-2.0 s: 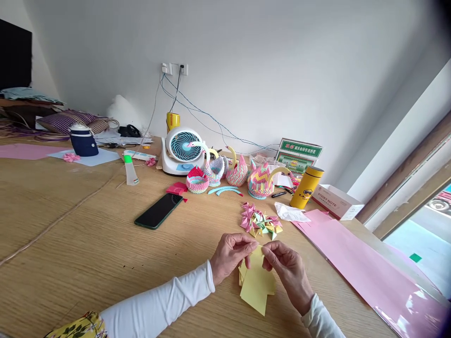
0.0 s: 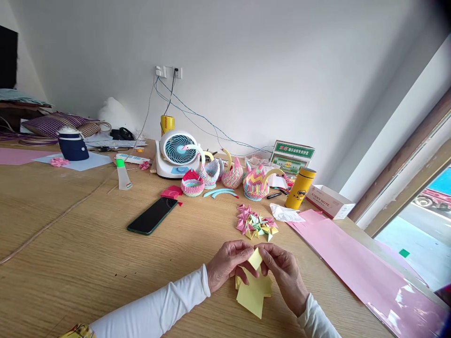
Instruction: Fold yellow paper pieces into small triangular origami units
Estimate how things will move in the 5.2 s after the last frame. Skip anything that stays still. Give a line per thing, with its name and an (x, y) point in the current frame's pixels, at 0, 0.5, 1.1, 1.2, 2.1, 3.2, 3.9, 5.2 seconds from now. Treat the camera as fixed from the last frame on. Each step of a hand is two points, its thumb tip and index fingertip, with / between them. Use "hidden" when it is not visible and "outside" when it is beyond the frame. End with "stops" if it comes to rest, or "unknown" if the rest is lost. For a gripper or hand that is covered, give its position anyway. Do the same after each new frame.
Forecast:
small folded yellow paper piece: (255, 258) (255, 260) (253, 253) (251, 252) (249, 245) (254, 246) (255, 246) (257, 251)
left hand: (254, 249)/(258, 257) (256, 259)/(258, 255) (258, 256)/(252, 257) (258, 256)/(252, 252) (252, 242)/(251, 256) (257, 252)/(255, 257) stops

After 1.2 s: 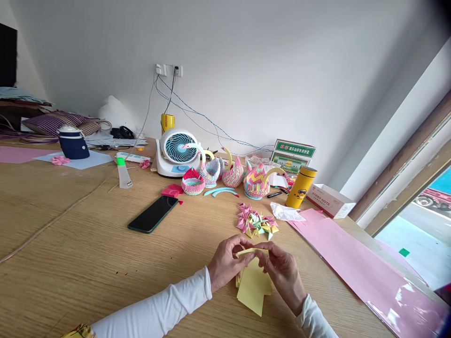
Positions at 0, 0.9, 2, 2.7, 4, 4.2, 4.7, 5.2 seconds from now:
left hand: (258, 255)/(252, 250) (253, 241)/(252, 255) (257, 251)/(255, 256) (257, 248)/(260, 254) (257, 251)/(254, 260) (257, 252)/(256, 263) (259, 254)/(259, 257) (258, 253)/(261, 256)
right hand: (256, 253)/(253, 250) (260, 253)/(254, 253) (258, 251)/(262, 255) (257, 251)/(260, 255) (259, 251)/(260, 247) (259, 250)/(259, 246) (260, 250)/(257, 248) (260, 249)/(260, 250)

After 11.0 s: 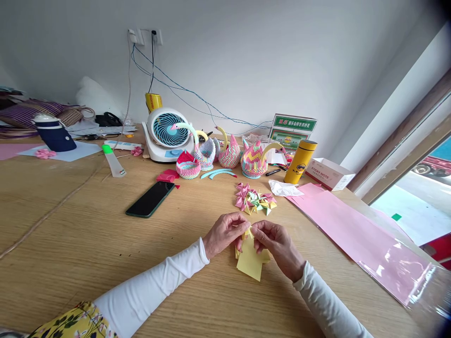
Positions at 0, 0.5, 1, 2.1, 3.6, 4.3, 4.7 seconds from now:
small folded yellow paper piece: (248, 233) (249, 233) (252, 231) (251, 233) (254, 230) (253, 226) (254, 224)
left hand: (253, 224)/(248, 233) (253, 227)/(249, 234) (255, 235)/(249, 229) (254, 229)/(248, 231) (252, 230)/(251, 228) (250, 223)/(250, 221) (253, 227)/(247, 224)
right hand: (253, 229)/(251, 235) (254, 229)/(253, 239) (257, 224)/(256, 236) (254, 227)/(253, 234) (258, 229)/(256, 230) stops

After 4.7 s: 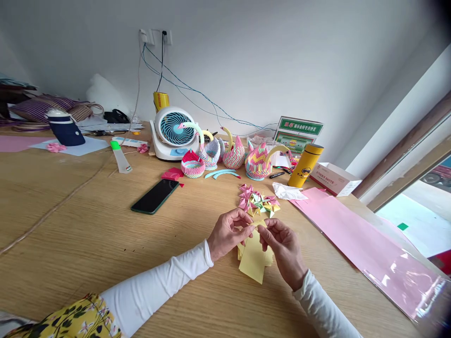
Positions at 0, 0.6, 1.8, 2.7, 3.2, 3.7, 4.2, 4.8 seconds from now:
small folded yellow paper piece: (259, 225) (260, 223) (254, 226) (254, 224) (254, 225) (259, 227) (256, 227) (257, 235)
left hand: (258, 228)/(252, 226) (259, 228)/(252, 221) (256, 226)/(251, 231) (253, 219)/(257, 224) (251, 220)/(250, 217) (256, 226)/(258, 231) (259, 230)/(257, 232) (261, 235)/(261, 238)
right hand: (260, 228)/(261, 229) (259, 228)/(261, 235) (261, 227)/(258, 239) (258, 227)/(260, 235) (260, 230)/(259, 236) (260, 229)/(260, 232) (258, 229)/(258, 229) (259, 228)/(259, 235)

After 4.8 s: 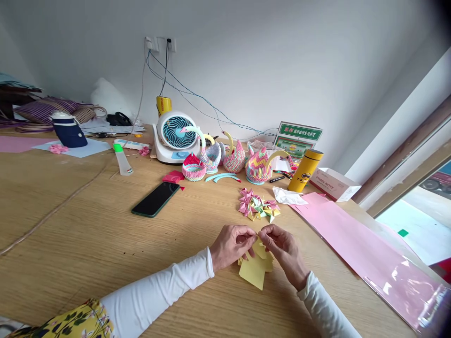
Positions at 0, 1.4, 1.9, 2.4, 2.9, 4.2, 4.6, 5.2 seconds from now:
small folded yellow paper piece: (257, 239) (256, 241) (254, 240) (253, 238) (253, 236) (254, 229) stops
left hand: (261, 240)/(262, 243) (257, 237)/(258, 242) (257, 237)/(256, 241) (255, 233)/(255, 241) (258, 229)/(254, 235) (255, 225)/(255, 230) (256, 225)/(255, 230) (259, 231)/(258, 234)
right hand: (260, 233)/(259, 239) (259, 236)/(259, 241) (259, 238)/(257, 240) (259, 236)/(255, 239) (259, 237)/(251, 235) (262, 232)/(258, 233) stops

